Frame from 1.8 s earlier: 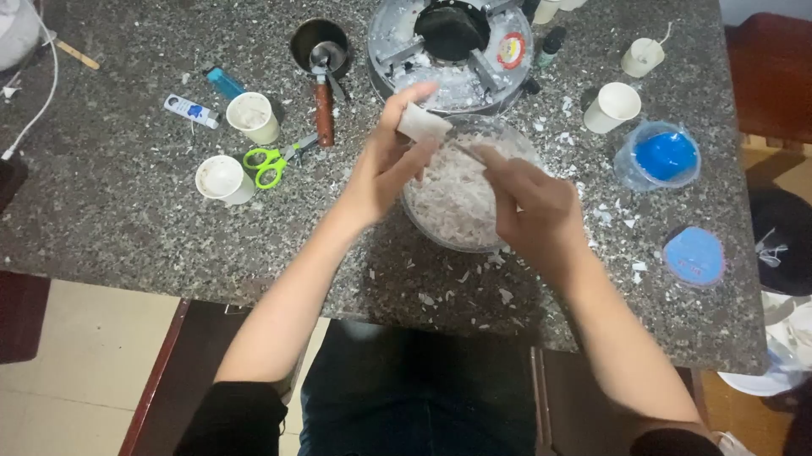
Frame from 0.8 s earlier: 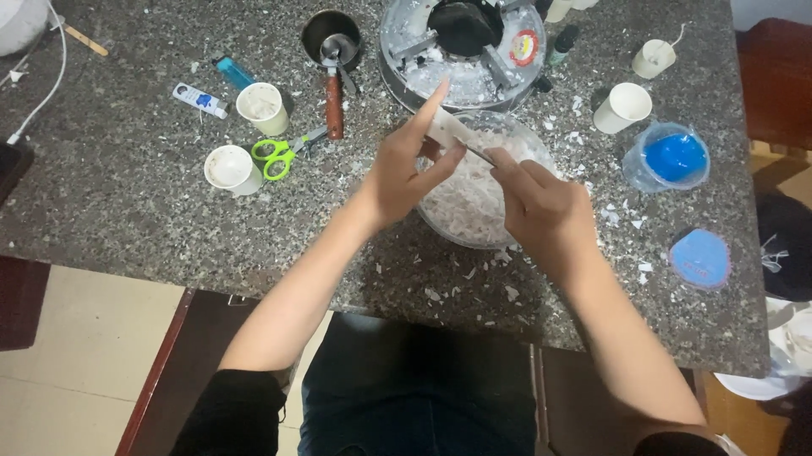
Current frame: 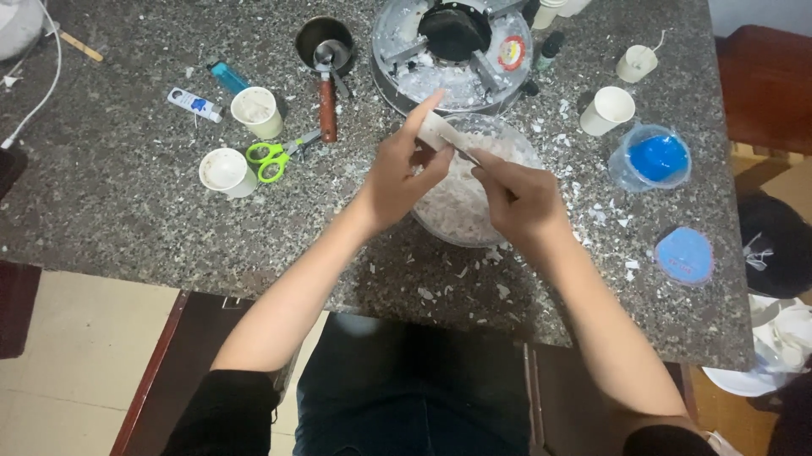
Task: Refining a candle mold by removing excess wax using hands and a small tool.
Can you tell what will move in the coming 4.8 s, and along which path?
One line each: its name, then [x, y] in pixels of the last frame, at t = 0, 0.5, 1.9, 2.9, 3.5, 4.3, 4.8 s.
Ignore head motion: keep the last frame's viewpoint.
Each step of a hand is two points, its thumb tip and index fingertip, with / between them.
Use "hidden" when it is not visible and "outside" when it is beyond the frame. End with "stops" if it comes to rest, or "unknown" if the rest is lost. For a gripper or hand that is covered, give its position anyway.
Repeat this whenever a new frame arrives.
thin metal carving tool: [464, 155] [468, 157] [483, 162] [468, 166] [479, 168] [479, 171] [483, 176]
left hand: [451, 155]/[441, 97] [452, 151]/[428, 83] [442, 143]/[443, 105] [434, 139]/[450, 108] [430, 130]/[462, 126] [433, 138]/[450, 123] [436, 150]/[446, 130]
right hand: [478, 170]/[470, 157] [472, 177]/[465, 153] [475, 169]/[474, 153] [477, 186]/[465, 146] [488, 188]/[469, 146] [490, 194]/[469, 146] [494, 196]/[470, 152]

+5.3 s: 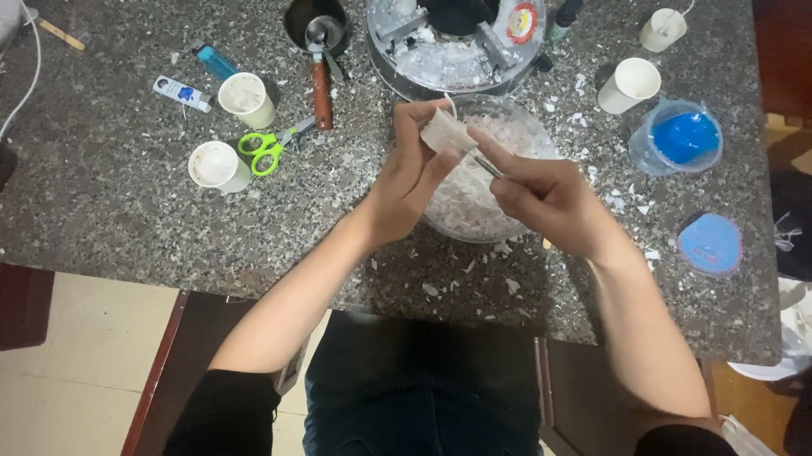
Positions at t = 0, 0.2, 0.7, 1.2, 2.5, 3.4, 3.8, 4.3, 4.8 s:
small white wax candle: [448, 134] [445, 133] [443, 124] [445, 130] [448, 120] [451, 125] [456, 114] [457, 121] [452, 122]
thin metal carving tool: [487, 166] [484, 163] [473, 158] [472, 162] [475, 149] stops
left hand: [450, 150]/[446, 115] [449, 151]/[444, 114] [415, 112]/[456, 103] [418, 119]/[452, 116] [453, 135]/[462, 92] [443, 132]/[461, 99] [437, 116]/[469, 87] [448, 130]/[468, 93] [456, 139]/[467, 96]
right hand: [498, 189]/[477, 151] [491, 186]/[470, 143] [489, 179]/[470, 126] [485, 179]/[464, 130] [492, 168]/[474, 129] [490, 167]/[471, 141] [493, 163]/[472, 127] [495, 165]/[478, 138] [496, 162]/[474, 135]

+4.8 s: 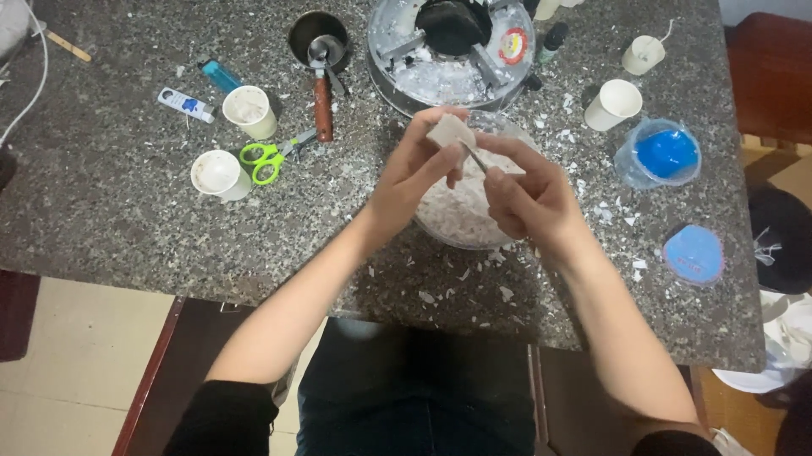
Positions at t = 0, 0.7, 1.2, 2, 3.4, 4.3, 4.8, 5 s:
left hand: [456, 150]/[466, 110] [473, 162]/[459, 101] [466, 155]/[456, 99] [463, 161]/[457, 104] [460, 144]/[452, 108] [455, 147]/[451, 109] [458, 144]/[456, 111] [471, 155]/[459, 107]

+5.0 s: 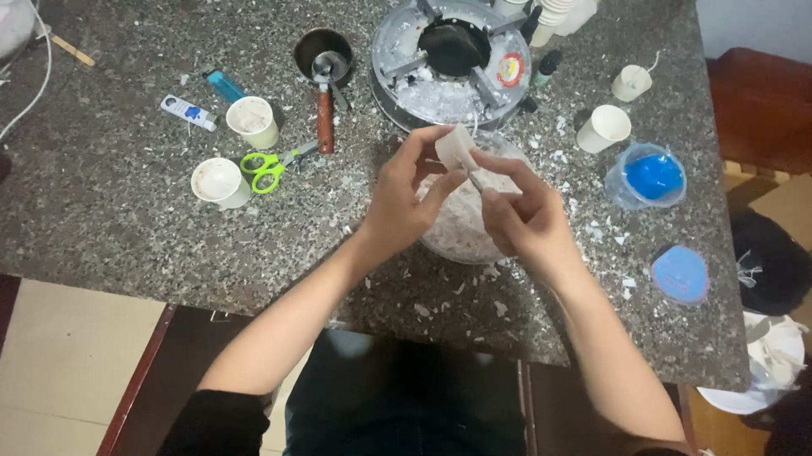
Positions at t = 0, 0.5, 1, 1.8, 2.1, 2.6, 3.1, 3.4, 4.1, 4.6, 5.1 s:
small white wax candle: [455, 149] [439, 139] [478, 172] [496, 146] [498, 155] [501, 156] [430, 88] [430, 86] [455, 109] [456, 113] [466, 117]
thin metal carving tool: [476, 182] [503, 166] [498, 150] [490, 126] [486, 140] [480, 162] [474, 184] [481, 183] [488, 134] [491, 142] [487, 146]
left hand: [469, 175]/[459, 130] [442, 155]/[446, 123] [478, 187]/[479, 155] [489, 142]/[489, 129] [491, 154]/[500, 134] [490, 160]/[490, 149] [433, 97]/[417, 74] [406, 82]/[435, 63] [451, 117]/[458, 90] [453, 128]/[456, 96] [459, 125]/[471, 97]
right hand: [489, 197]/[469, 163] [504, 185]/[489, 165] [508, 145]/[470, 159] [493, 154]/[493, 149] [491, 158]/[491, 146] [508, 139]/[493, 137] [486, 178]/[490, 180] [487, 195]/[500, 200] [508, 147]/[494, 132] [502, 150]/[489, 142] [499, 152]/[485, 150]

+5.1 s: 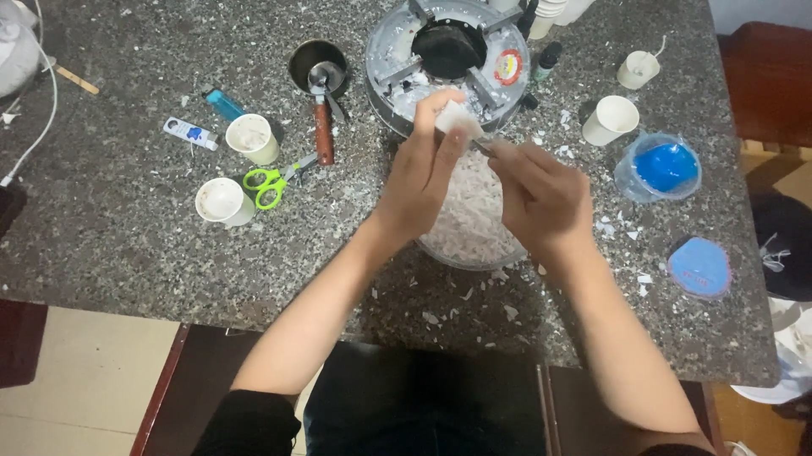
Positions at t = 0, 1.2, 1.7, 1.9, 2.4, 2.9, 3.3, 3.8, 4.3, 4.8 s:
small white wax candle: [458, 122] [460, 131] [466, 134] [465, 133] [455, 130] [455, 138] [451, 134] [460, 143] [458, 141] [450, 150]
thin metal carving tool: [483, 148] [483, 150] [488, 152] [491, 153] [478, 156] [476, 159] [473, 159] [476, 163] stops
left hand: [451, 131]/[462, 101] [446, 126]/[474, 120] [452, 124]/[474, 127] [446, 122]/[469, 125] [434, 108]/[483, 110] [443, 113]/[476, 123] [437, 115]/[447, 85] [445, 123]/[452, 80] [448, 124]/[450, 74] [434, 109]/[486, 118]
right hand: [496, 154]/[482, 153] [496, 156]/[487, 161] [500, 162]/[486, 158] [500, 158]/[485, 164] [493, 165]/[479, 127] [490, 167]/[474, 131] [482, 168]/[468, 133] [488, 167]/[474, 147] [481, 166]/[475, 151] [473, 170]/[456, 142]

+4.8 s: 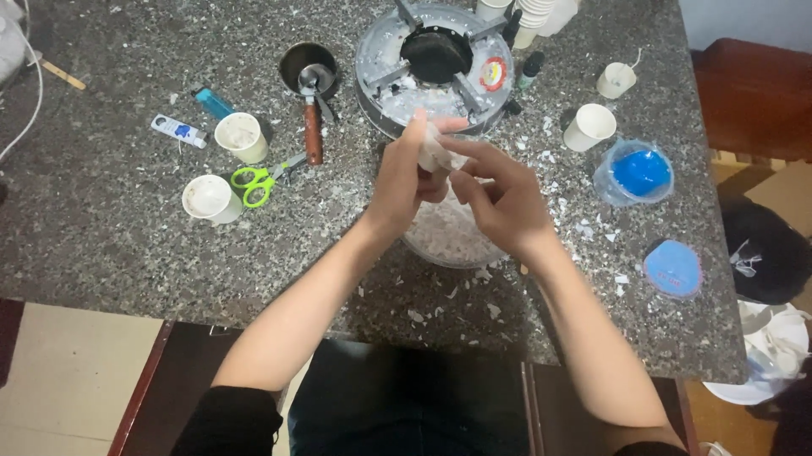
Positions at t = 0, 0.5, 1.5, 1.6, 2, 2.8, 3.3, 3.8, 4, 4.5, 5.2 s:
thin metal carving tool: [455, 167] [444, 170] [454, 168] [447, 170] [440, 177] [443, 177] [447, 175] [448, 182] [449, 182] [445, 173] [447, 180]
left hand: [419, 111]/[470, 122] [401, 128]/[448, 130] [416, 125]/[439, 143] [412, 121]/[445, 142] [388, 122]/[417, 168] [403, 124]/[429, 175] [404, 122]/[432, 170] [422, 120]/[433, 173] [426, 127]/[434, 174] [413, 119]/[438, 173] [420, 122]/[435, 173]
right hand: [457, 171]/[440, 144] [451, 176]/[439, 154] [454, 174]/[453, 133] [444, 179]/[451, 134] [446, 186]/[444, 152] [452, 183]/[447, 137] [456, 179]/[452, 134] [461, 184]/[453, 143] [462, 185]/[453, 146] [454, 179]/[451, 142] [458, 185]/[451, 144]

